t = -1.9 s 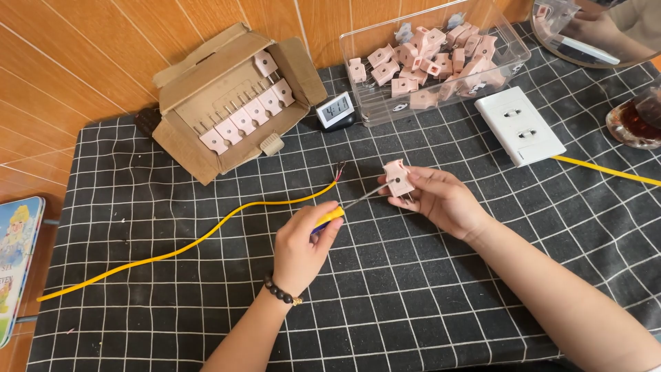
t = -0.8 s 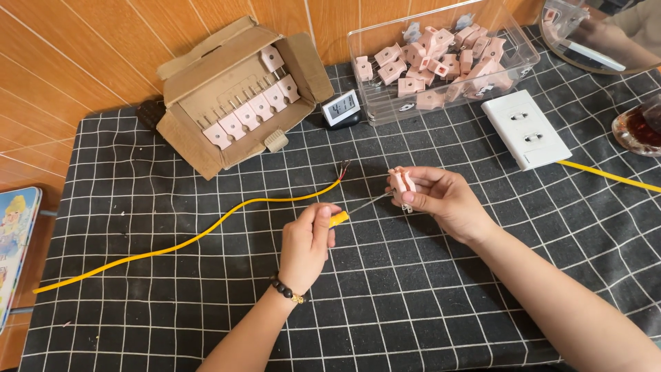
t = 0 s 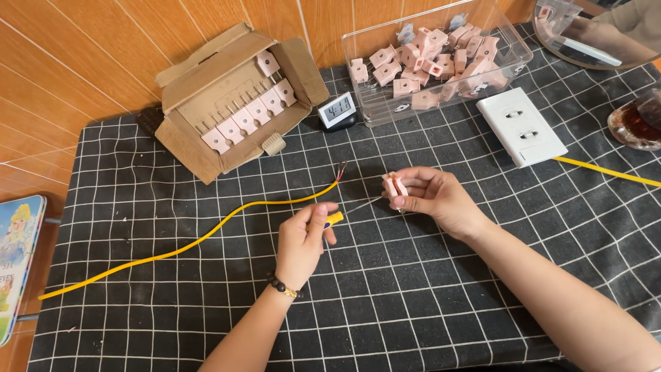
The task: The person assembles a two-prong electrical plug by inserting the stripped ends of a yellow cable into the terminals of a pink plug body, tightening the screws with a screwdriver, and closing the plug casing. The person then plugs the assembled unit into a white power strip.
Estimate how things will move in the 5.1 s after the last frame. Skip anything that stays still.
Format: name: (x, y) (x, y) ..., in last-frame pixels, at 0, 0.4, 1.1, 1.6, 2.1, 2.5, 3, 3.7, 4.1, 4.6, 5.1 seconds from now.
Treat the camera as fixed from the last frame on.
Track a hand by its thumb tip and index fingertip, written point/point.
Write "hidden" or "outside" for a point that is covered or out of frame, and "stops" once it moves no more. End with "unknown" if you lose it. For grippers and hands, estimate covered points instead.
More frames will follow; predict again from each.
pink plug casing half: (389, 188) (388, 190) (400, 187) (415, 177) (414, 168) (431, 172) (431, 174) (431, 174) (423, 180) (430, 171) (437, 162)
pink plug casing half: (400, 186) (402, 187) (422, 184) (440, 171) (443, 163) (459, 156) (460, 149) (433, 159) (419, 166) (432, 148) (439, 145)
right hand: (392, 202)/(390, 176) (391, 205)/(393, 179) (400, 181)/(396, 176) (414, 166)/(410, 162) (419, 164)/(416, 156) (430, 163)/(436, 151) (442, 148)/(447, 142) (434, 165)/(426, 156) (418, 187)/(415, 176) (437, 173)/(430, 164) (401, 228)/(395, 223)

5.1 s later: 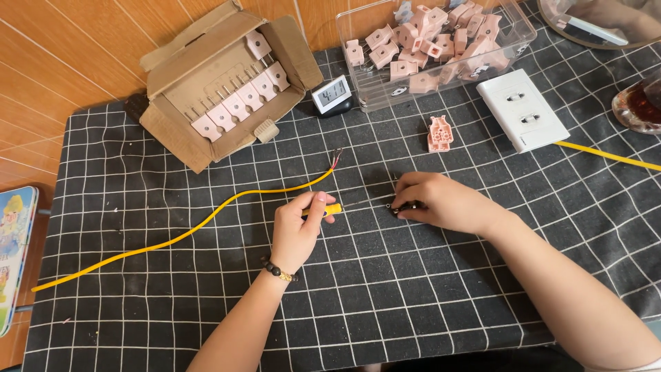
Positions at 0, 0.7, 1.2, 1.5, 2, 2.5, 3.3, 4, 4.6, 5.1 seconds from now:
metal plug prong: (406, 206) (403, 175) (403, 171) (401, 174) (402, 177) (403, 176) (403, 178) (406, 173) (412, 181) (414, 182)
left hand: (323, 195)/(335, 200) (320, 194)/(333, 197) (338, 205)/(338, 192) (337, 207)/(340, 195) (340, 207)/(341, 190) (339, 209)/(337, 180) (341, 208)/(337, 185) (347, 205)/(344, 192) stops
right hand: (401, 217)/(396, 211) (405, 180)/(397, 168) (405, 171)/(398, 165) (402, 179)/(398, 172) (403, 180)/(400, 173) (403, 180)/(401, 171) (403, 182)/(399, 174) (406, 176)/(403, 170) (424, 184)/(418, 179) (412, 228)/(412, 217)

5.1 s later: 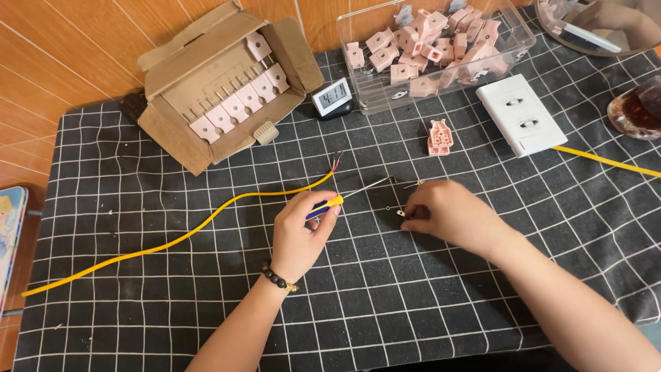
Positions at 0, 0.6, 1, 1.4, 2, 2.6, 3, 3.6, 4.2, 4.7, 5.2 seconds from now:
yellow-handled screwdriver: (334, 202) (342, 206) (342, 206) (347, 204) (339, 206) (341, 212) (342, 210) (332, 213) hidden hidden (327, 198)
yellow cable with stripped ends: (187, 236) (187, 236) (187, 236) (187, 236) (187, 236) (187, 236) (187, 236) (187, 236) (196, 252) (198, 247) (205, 243)
metal plug prong: (403, 214) (409, 180) (410, 183) (408, 186) (405, 188) (403, 189) (404, 185) (405, 175) (394, 201) (393, 198) (388, 201)
left hand: (340, 208)/(337, 194) (338, 214)/(343, 201) (336, 215)/(346, 210) (332, 214)/(346, 213) (340, 215)/(336, 187) (335, 207)/(343, 205) (336, 205)/(337, 199) (340, 210)/(327, 189) (339, 220)/(360, 204) (341, 222)/(371, 212) (340, 226)/(375, 222)
right hand: (407, 228)/(407, 218) (410, 185)/(407, 181) (412, 184)/(410, 180) (412, 190)/(407, 185) (408, 193)/(407, 184) (406, 194)/(404, 185) (405, 189)/(404, 180) (408, 177)/(405, 170) (396, 203)/(389, 203) (399, 196)/(393, 196) (389, 203)/(383, 200)

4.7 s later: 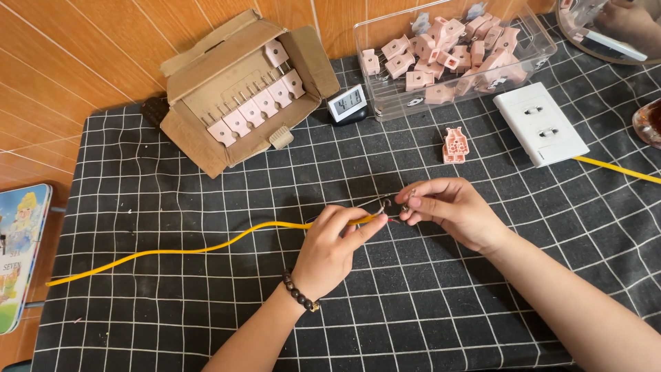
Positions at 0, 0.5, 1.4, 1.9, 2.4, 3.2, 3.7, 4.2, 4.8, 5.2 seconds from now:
yellow-handled screwdriver: hidden (347, 203) (347, 203) (347, 203) (347, 203) (330, 198) (331, 210) (333, 210) (340, 208) (345, 212)
metal plug prong: (407, 204) (402, 206) (400, 230) (404, 213) (399, 214) (401, 192) (401, 193) stops
left hand: (354, 226)/(385, 217) (353, 230)/(389, 227) (353, 233)/(386, 233) (363, 236)/(395, 239) (369, 240)/(390, 226) (335, 209)/(336, 189) (329, 208)/(334, 212) (326, 208)/(330, 211) (328, 218)/(342, 223) (339, 218)/(347, 208)
right hand: (413, 201)/(407, 202) (403, 209)/(397, 205) (401, 231)/(393, 228) (405, 219)/(398, 212) (399, 221)/(393, 212) (404, 190)/(403, 185) (404, 194)/(402, 187) (402, 200)/(401, 192) stops

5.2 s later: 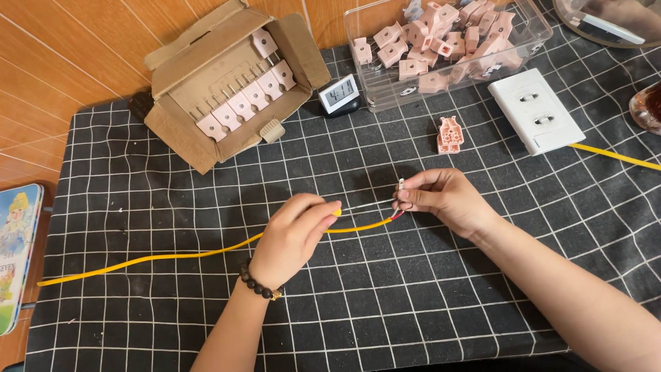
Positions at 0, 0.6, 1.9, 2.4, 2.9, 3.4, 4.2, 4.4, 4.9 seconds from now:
yellow-handled screwdriver: (336, 213) (335, 217) (342, 233) stops
metal plug prong: hidden hidden hidden hidden hidden (410, 181) (398, 184) (398, 185) (398, 191)
metal plug prong: (399, 192) (399, 192) (395, 189) (395, 190) (393, 182) (387, 175) stops
left hand: (333, 216)/(341, 205) (336, 219)/(340, 207) (341, 232)/(354, 215) (341, 231)/(361, 216) (341, 229)/(364, 214) (343, 228)/(363, 212) (347, 231)/(368, 212) stops
right hand: (398, 196)/(396, 187) (398, 196)/(398, 187) (397, 186)/(392, 186) (398, 190)/(389, 187) (399, 181)/(392, 175) (421, 186)/(417, 180) (400, 188)/(399, 180) stops

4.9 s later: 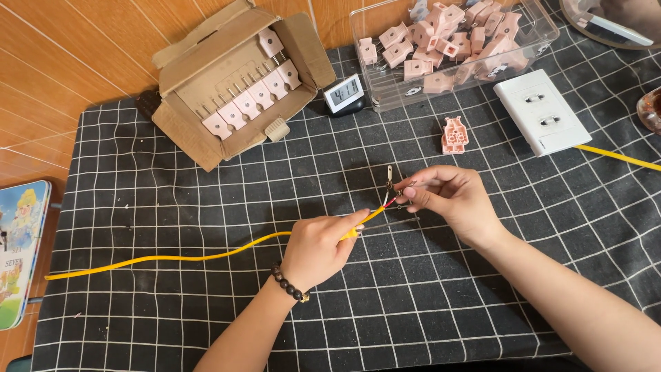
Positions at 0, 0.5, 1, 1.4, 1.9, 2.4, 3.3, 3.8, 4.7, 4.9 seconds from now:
yellow-handled screwdriver: (350, 235) (354, 236) (329, 219) (330, 201) (337, 212) (337, 213) (340, 210) (343, 213) (307, 200) (307, 200)
yellow cable with stripped ends: (222, 254) (222, 254) (223, 246) (224, 240) (225, 240) (225, 241) (223, 241) stops
metal plug prong: (404, 192) (406, 190) (406, 186) (409, 180) (405, 184) (404, 186) (404, 186) (405, 188) (398, 196) (388, 182)
left hand: (350, 235)/(369, 215) (349, 234)/(370, 216) (344, 216)/(344, 187) (334, 211)/(329, 193) (336, 213)/(338, 205) (333, 213)/(338, 204) (338, 215)/(347, 203) (339, 219)/(351, 205) (355, 226)/(361, 217) (353, 220)/(359, 212)
right hand: (404, 192)/(404, 185) (408, 190)/(402, 189) (408, 188)/(400, 186) (412, 179)/(405, 176) (409, 183)/(404, 179) (403, 190)/(402, 186) (404, 191)/(403, 186) (404, 191)/(404, 187) (395, 205)/(394, 196) (409, 183)/(411, 165)

